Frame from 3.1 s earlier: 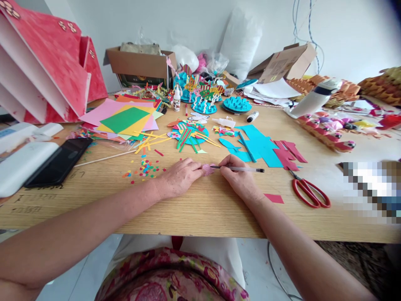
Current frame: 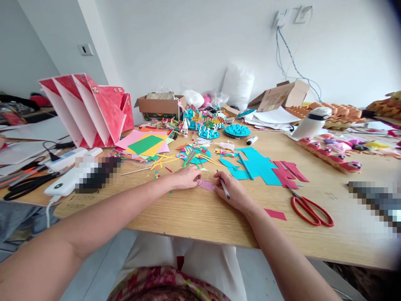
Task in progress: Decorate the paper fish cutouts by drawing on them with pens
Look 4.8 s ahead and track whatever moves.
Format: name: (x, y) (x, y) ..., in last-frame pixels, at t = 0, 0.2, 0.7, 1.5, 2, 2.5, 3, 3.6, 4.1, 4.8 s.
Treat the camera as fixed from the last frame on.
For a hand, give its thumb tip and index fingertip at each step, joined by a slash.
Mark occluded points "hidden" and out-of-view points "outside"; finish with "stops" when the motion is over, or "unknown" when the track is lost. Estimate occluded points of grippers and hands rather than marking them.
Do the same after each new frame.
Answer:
pink paper fish: (206, 185) (206, 185) (205, 186) (205, 187) (205, 187) (205, 188) (207, 178) (211, 176) (212, 175) (182, 147)
black pen: (224, 187) (224, 188) (224, 187) (224, 187) (225, 188) (224, 188) (233, 180) (241, 179) (242, 179) (234, 181)
left hand: (195, 182)/(199, 181) (196, 182)/(198, 181) (204, 180)/(203, 176) (203, 185)/(201, 181) (205, 184)/(203, 181) (204, 187)/(202, 183) (202, 176)/(203, 176) (207, 166)/(207, 173) (205, 174)/(205, 177) (180, 148)/(179, 147)
right hand: (218, 188)/(213, 180) (218, 188)/(214, 181) (219, 188)/(215, 180) (218, 188)/(215, 181) (219, 189)/(215, 181) (217, 189)/(215, 181) (219, 178)/(221, 173) (223, 175)/(227, 170) (223, 175)/(228, 169) (220, 172)/(218, 171)

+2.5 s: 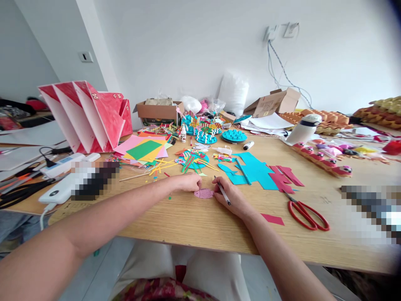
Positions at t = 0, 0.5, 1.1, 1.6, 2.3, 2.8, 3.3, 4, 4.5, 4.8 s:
pink paper fish: (204, 193) (207, 183) (210, 182) (211, 181) (181, 153) (180, 150) stops
black pen: (223, 193) (232, 185) (240, 184) (240, 184) (232, 186) (221, 182) (222, 182) (234, 174) (243, 167) (249, 162)
left hand: (203, 193)/(201, 189) (201, 181)/(202, 182) (206, 171)/(206, 178) (204, 180)/(204, 182) (179, 153)/(178, 153) unknown
right hand: (216, 195)/(214, 187) (218, 184)/(219, 179) (222, 181)/(225, 175) (222, 180)/(226, 174) (219, 177)/(217, 176) (214, 173)/(209, 174) (216, 173)/(211, 176) (230, 170)/(222, 163) (235, 163)/(230, 156) (246, 157)/(240, 149)

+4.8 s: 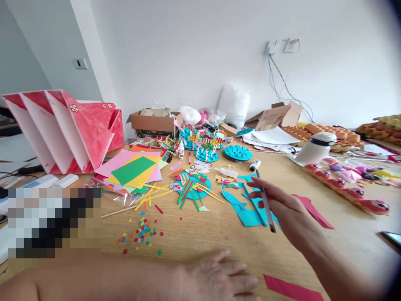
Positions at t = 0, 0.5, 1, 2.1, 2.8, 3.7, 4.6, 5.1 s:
black pen: (266, 203) (256, 224) (242, 195) (232, 190) hidden hidden hidden hidden
blue paper fish: (232, 200) (232, 200) (232, 200) (230, 196) (201, 223) hidden hidden (190, 235)
red pen: (189, 157) (189, 157) (189, 157) (189, 157) (189, 157) (189, 157) (187, 154) (211, 173)
left hand: outside/(255, 299) (221, 280)/(222, 269) (213, 285)/(214, 281) (206, 240)/(215, 241) (200, 216)/(194, 218) unknown
right hand: (261, 195)/(251, 181) (259, 226)/(247, 215) (242, 204)/(243, 205) (231, 198)/(235, 198) (203, 211)/(204, 208) (192, 164)/(194, 161) (185, 159)/(187, 157) (214, 171)/(207, 170)

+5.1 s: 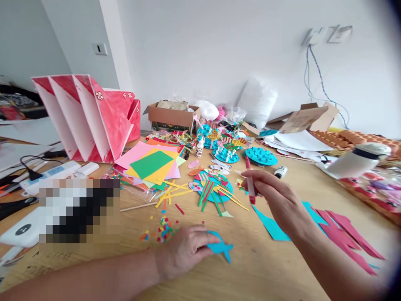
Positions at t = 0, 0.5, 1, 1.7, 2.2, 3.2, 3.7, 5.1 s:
blue paper fish: (217, 245) (229, 267) (237, 261) (237, 261) (237, 261) (237, 261) (237, 261) (234, 246)
red pen: (250, 181) (290, 256) (300, 288) (283, 219) (288, 245) (220, 163) (286, 243) (288, 264)
teal pencil: (292, 222) (292, 222) (292, 222) (278, 209) (271, 226) (276, 230) (279, 233) (279, 233)
left hand: (217, 253)/(223, 246) (214, 267)/(226, 254) (221, 272)/(228, 266) (226, 265)/(228, 260) (227, 269)/(229, 263) (230, 262)/(225, 256) (228, 270)/(228, 260) (222, 282)/(226, 256)
right hand: (252, 180)/(241, 177) (286, 240)/(279, 245) (274, 269)/(260, 256) (287, 219)/(280, 214) (282, 234)/(277, 230) (220, 161)/(219, 163) (271, 237)/(275, 244) (265, 244)/(258, 246)

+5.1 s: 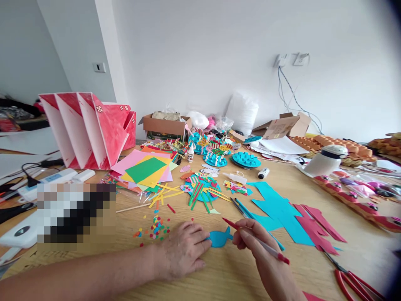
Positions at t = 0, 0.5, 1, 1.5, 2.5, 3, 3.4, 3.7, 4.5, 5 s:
red pen: (256, 241) (242, 243) (245, 256) (244, 257) (241, 258) stops
right hand: (241, 229)/(236, 232) (223, 232)/(225, 235) (225, 244)/(223, 247) (224, 243)/(224, 249) (223, 243)/(221, 247) stops

